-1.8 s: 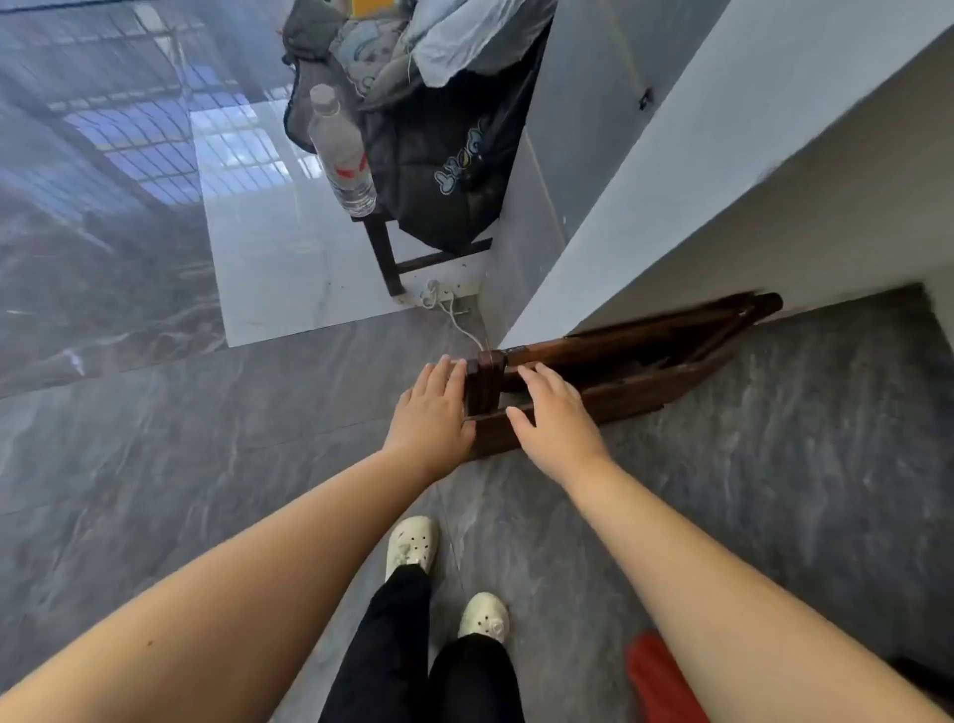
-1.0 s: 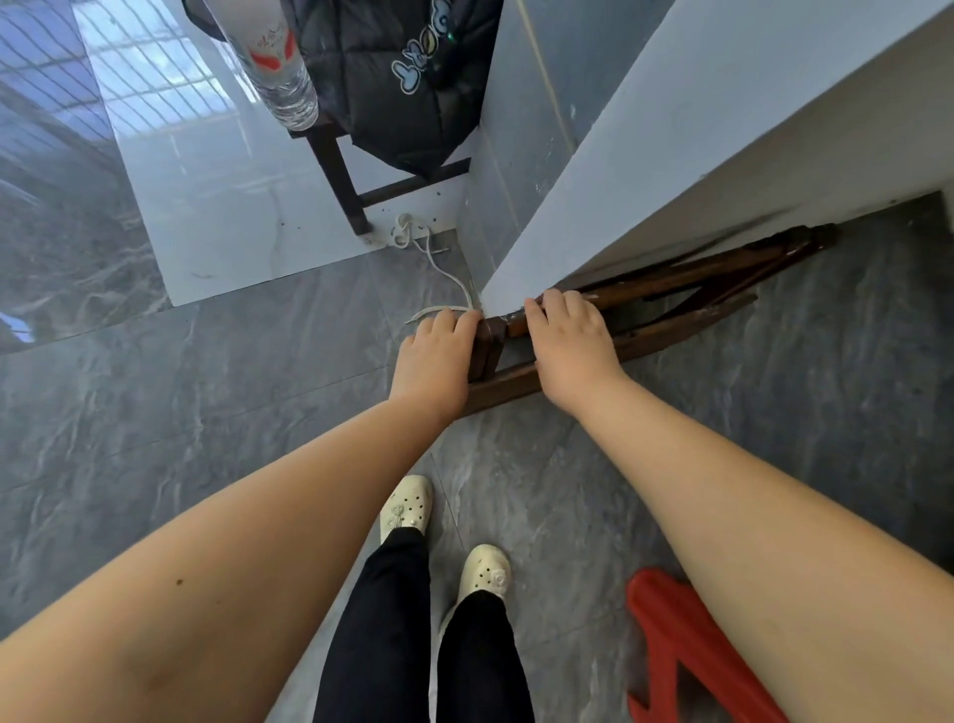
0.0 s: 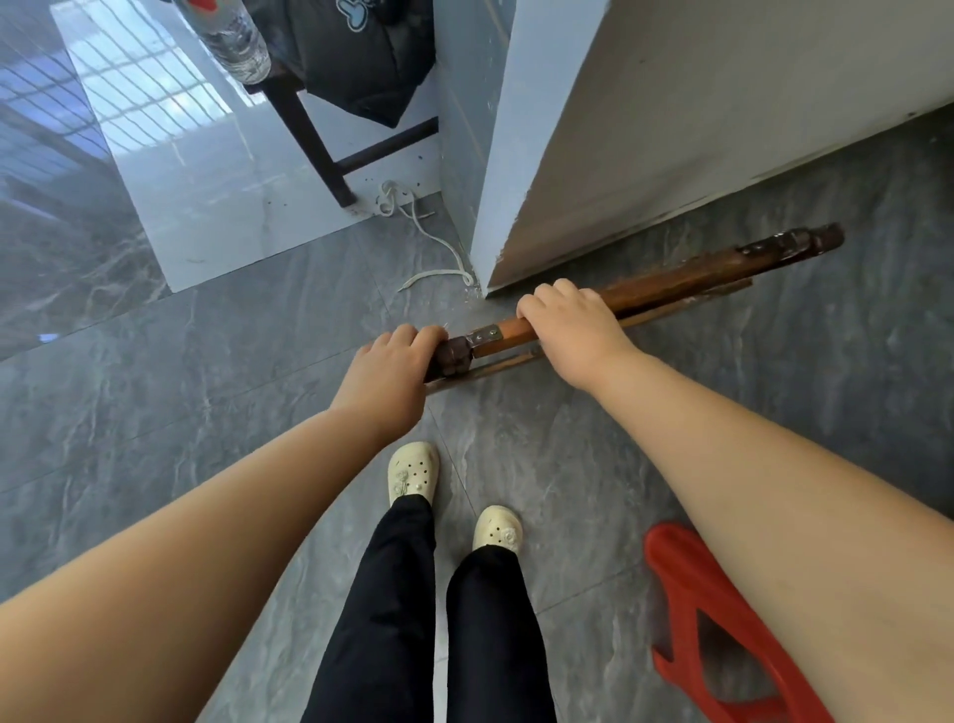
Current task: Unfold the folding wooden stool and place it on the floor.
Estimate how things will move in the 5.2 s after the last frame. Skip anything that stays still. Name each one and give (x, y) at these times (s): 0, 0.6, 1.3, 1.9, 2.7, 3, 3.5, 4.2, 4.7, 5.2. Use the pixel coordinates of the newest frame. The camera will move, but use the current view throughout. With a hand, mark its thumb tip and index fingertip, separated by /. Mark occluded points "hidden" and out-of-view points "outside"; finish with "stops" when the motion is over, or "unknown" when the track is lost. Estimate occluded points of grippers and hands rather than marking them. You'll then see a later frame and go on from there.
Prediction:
folding wooden stool: (626, 298) (636, 313) (554, 496) outside outside outside outside outside outside outside
left hand: (414, 375)/(440, 326) (526, 371)/(521, 324) (481, 582)/(444, 537) outside outside outside outside outside outside outside
right hand: (554, 332)/(523, 309) (590, 336)/(594, 309) (527, 550)/(531, 515) outside outside outside outside outside outside outside

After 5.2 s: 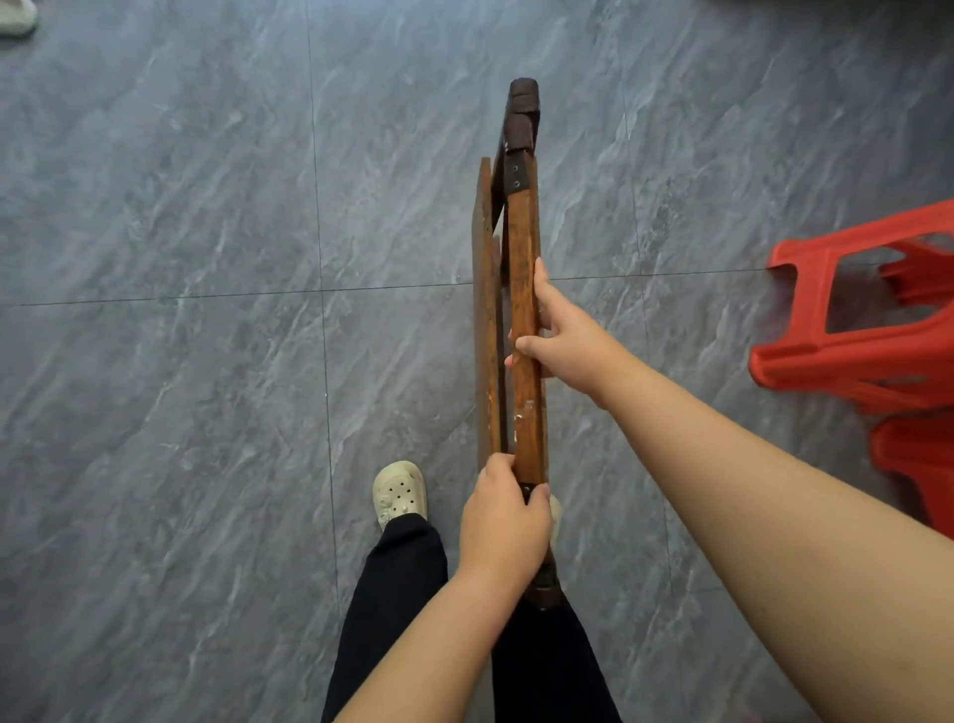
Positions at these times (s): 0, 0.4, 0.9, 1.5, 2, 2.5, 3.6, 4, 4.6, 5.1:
folding wooden stool: (519, 321) (523, 347) (524, 355) (551, 367) (557, 367) (560, 374) (550, 386) (532, 398) (511, 399) (509, 382)
left hand: (542, 471)/(525, 455) (548, 496)/(533, 488) (557, 506)/(542, 492) (589, 511)/(575, 486) (604, 512)/(587, 486) (601, 523)/(593, 486) (503, 430)/(519, 417) (483, 426)/(501, 420) (451, 435)/(463, 428) (408, 439)/(416, 435)
right hand: (516, 340)/(537, 254) (522, 368)/(541, 283) (537, 359)/(534, 331) (554, 427)/(533, 410) (568, 448)/(537, 411) (566, 406)/(551, 380) (561, 428)/(549, 430) (544, 426)/(527, 418) (562, 427)/(551, 431) (604, 440)/(589, 435)

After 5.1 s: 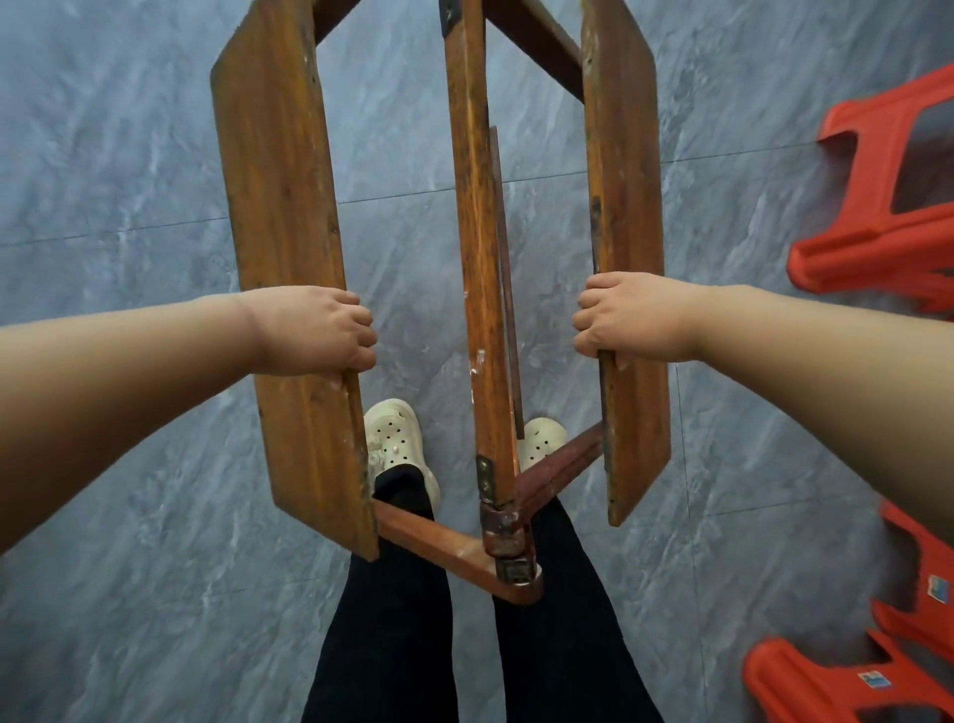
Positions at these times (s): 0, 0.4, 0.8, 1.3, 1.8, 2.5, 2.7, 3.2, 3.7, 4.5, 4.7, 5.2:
folding wooden stool: (481, 291) (477, 272) (474, 295) (475, 303) (458, 302) (419, 291) (457, 287) (493, 298) (537, 295) (598, 279) (631, 276) (626, 260)
left hand: (355, 370)/(369, 365) (289, 387)/(304, 368) (245, 461)/(242, 390) (241, 501)/(251, 411) (256, 484)/(247, 405) (315, 486)/(299, 405) (350, 480)/(337, 398) (418, 472)/(400, 400) (449, 470)/(424, 394) (524, 443)/(495, 378) (565, 433)/(534, 366) (597, 421)/(564, 366)
right hand: (607, 358)/(589, 352) (654, 382)/(620, 363) (685, 442)/(662, 401) (700, 467)/(689, 407) (681, 477)/(668, 412) (632, 472)/(627, 409) (612, 468)/(613, 404) (637, 469)/(637, 404) (638, 477)/(646, 413) (673, 453)/(686, 397) (709, 439)/(708, 386) (688, 420)/(677, 367)

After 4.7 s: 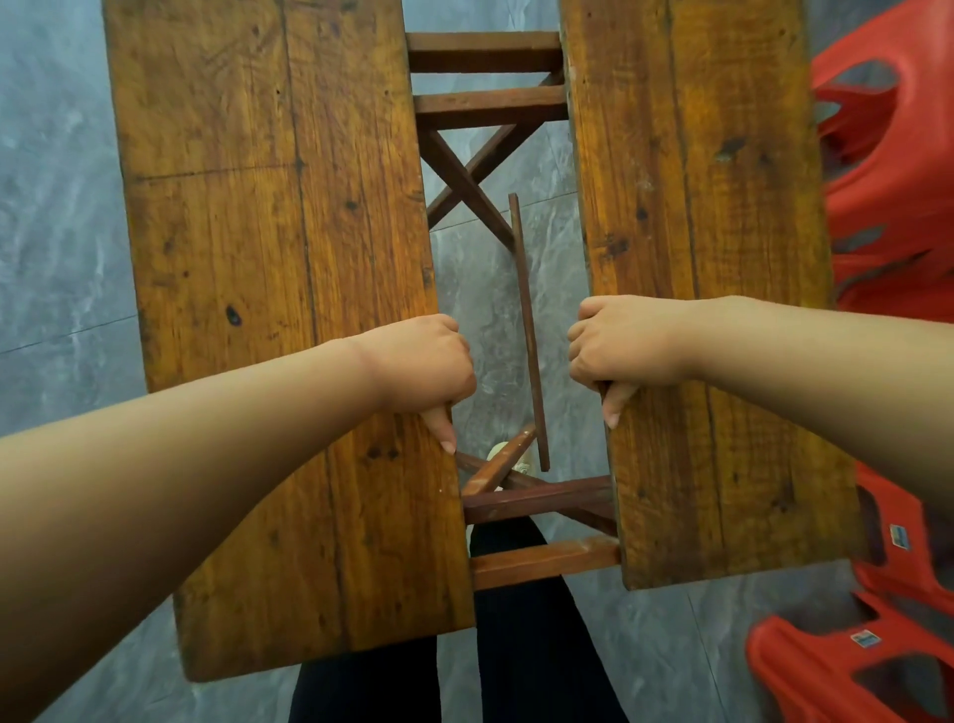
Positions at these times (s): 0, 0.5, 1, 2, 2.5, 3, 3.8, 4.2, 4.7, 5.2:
folding wooden stool: (504, 306) (506, 291) (512, 291) (497, 294) (489, 301) (491, 303) (495, 300) (490, 301) (490, 296) (468, 259)
left hand: (469, 448)/(442, 394) (499, 433)/(472, 390) (524, 420)/(496, 380) (504, 383)/(518, 364) (503, 397)/(521, 367) (496, 407)/(526, 359) (401, 383)/(328, 330) (408, 396)/(308, 357) (406, 394)/(303, 354) (392, 360)/(285, 326)
right hand: (591, 431)/(591, 387) (577, 418)/(568, 375) (561, 415)/(558, 375) (547, 383)/(519, 367) (561, 384)/(516, 367) (553, 382)/(521, 369) (603, 345)/(620, 278) (589, 321)/(668, 259) (606, 290)/(687, 273) (591, 244)/(656, 217)

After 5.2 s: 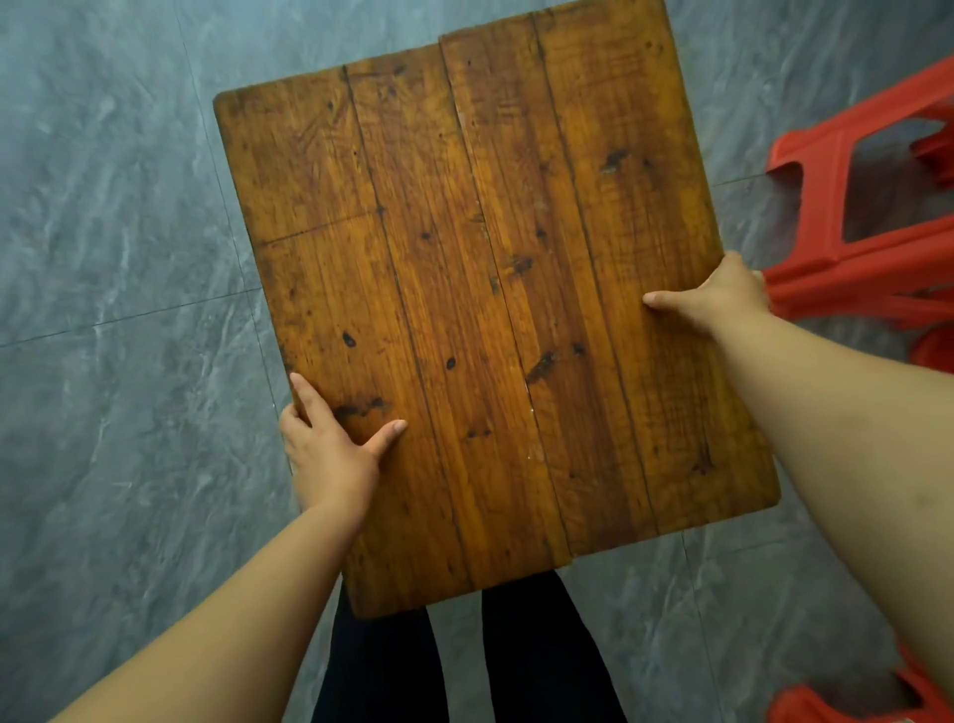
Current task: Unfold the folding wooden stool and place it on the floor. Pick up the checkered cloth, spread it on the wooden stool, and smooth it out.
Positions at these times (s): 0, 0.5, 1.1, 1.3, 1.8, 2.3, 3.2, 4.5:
folding wooden stool: (495, 306) (467, 270) (483, 303) stops
left hand: (402, 411)/(287, 368) (368, 370)/(254, 316) (388, 395)/(356, 315) (406, 426)/(388, 351) outside unknown
right hand: (640, 292)/(721, 262) (617, 275)/(709, 225) (544, 323)/(592, 265) (507, 392)/(526, 317) unknown

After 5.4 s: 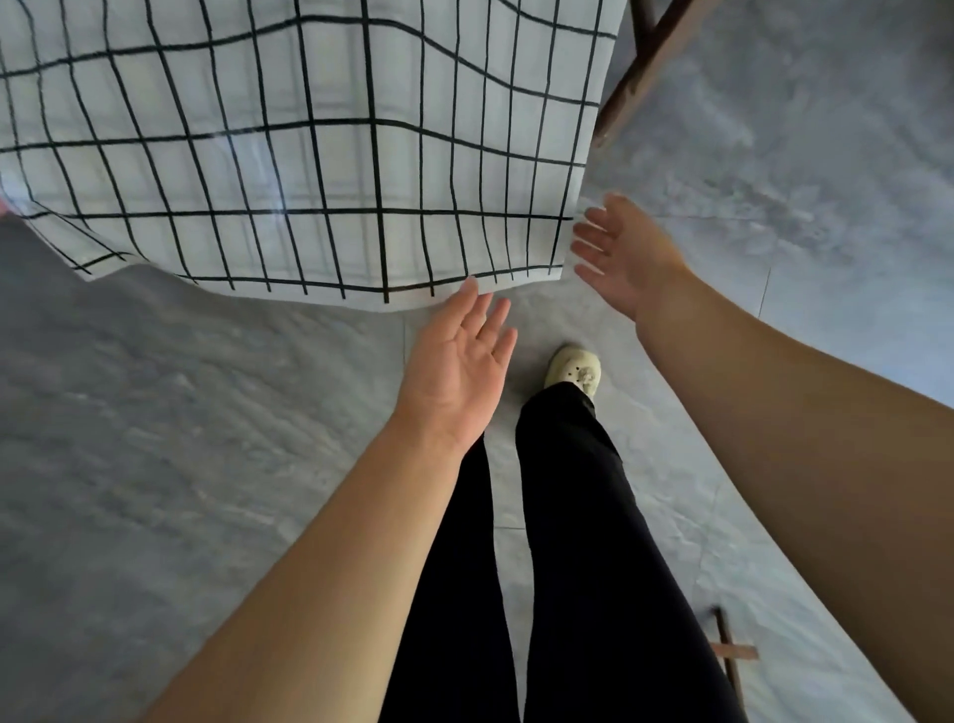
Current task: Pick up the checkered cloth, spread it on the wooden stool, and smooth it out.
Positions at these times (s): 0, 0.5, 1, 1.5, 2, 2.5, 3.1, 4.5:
white checkered cloth: (306, 142) (306, 142) (347, 155) (362, 112) outside hidden hidden hidden
left hand: (480, 287)/(484, 289) (494, 273)/(486, 270) (487, 272)/(498, 265) (495, 268)/(522, 259) (553, 211)/(563, 199) (574, 362)/(562, 330) unknown
right hand: (596, 199)/(574, 216) (565, 206)/(542, 214) (563, 207)/(546, 220) (629, 212)/(626, 206) (740, 181)/(743, 163) (873, 282)/(879, 243) unknown

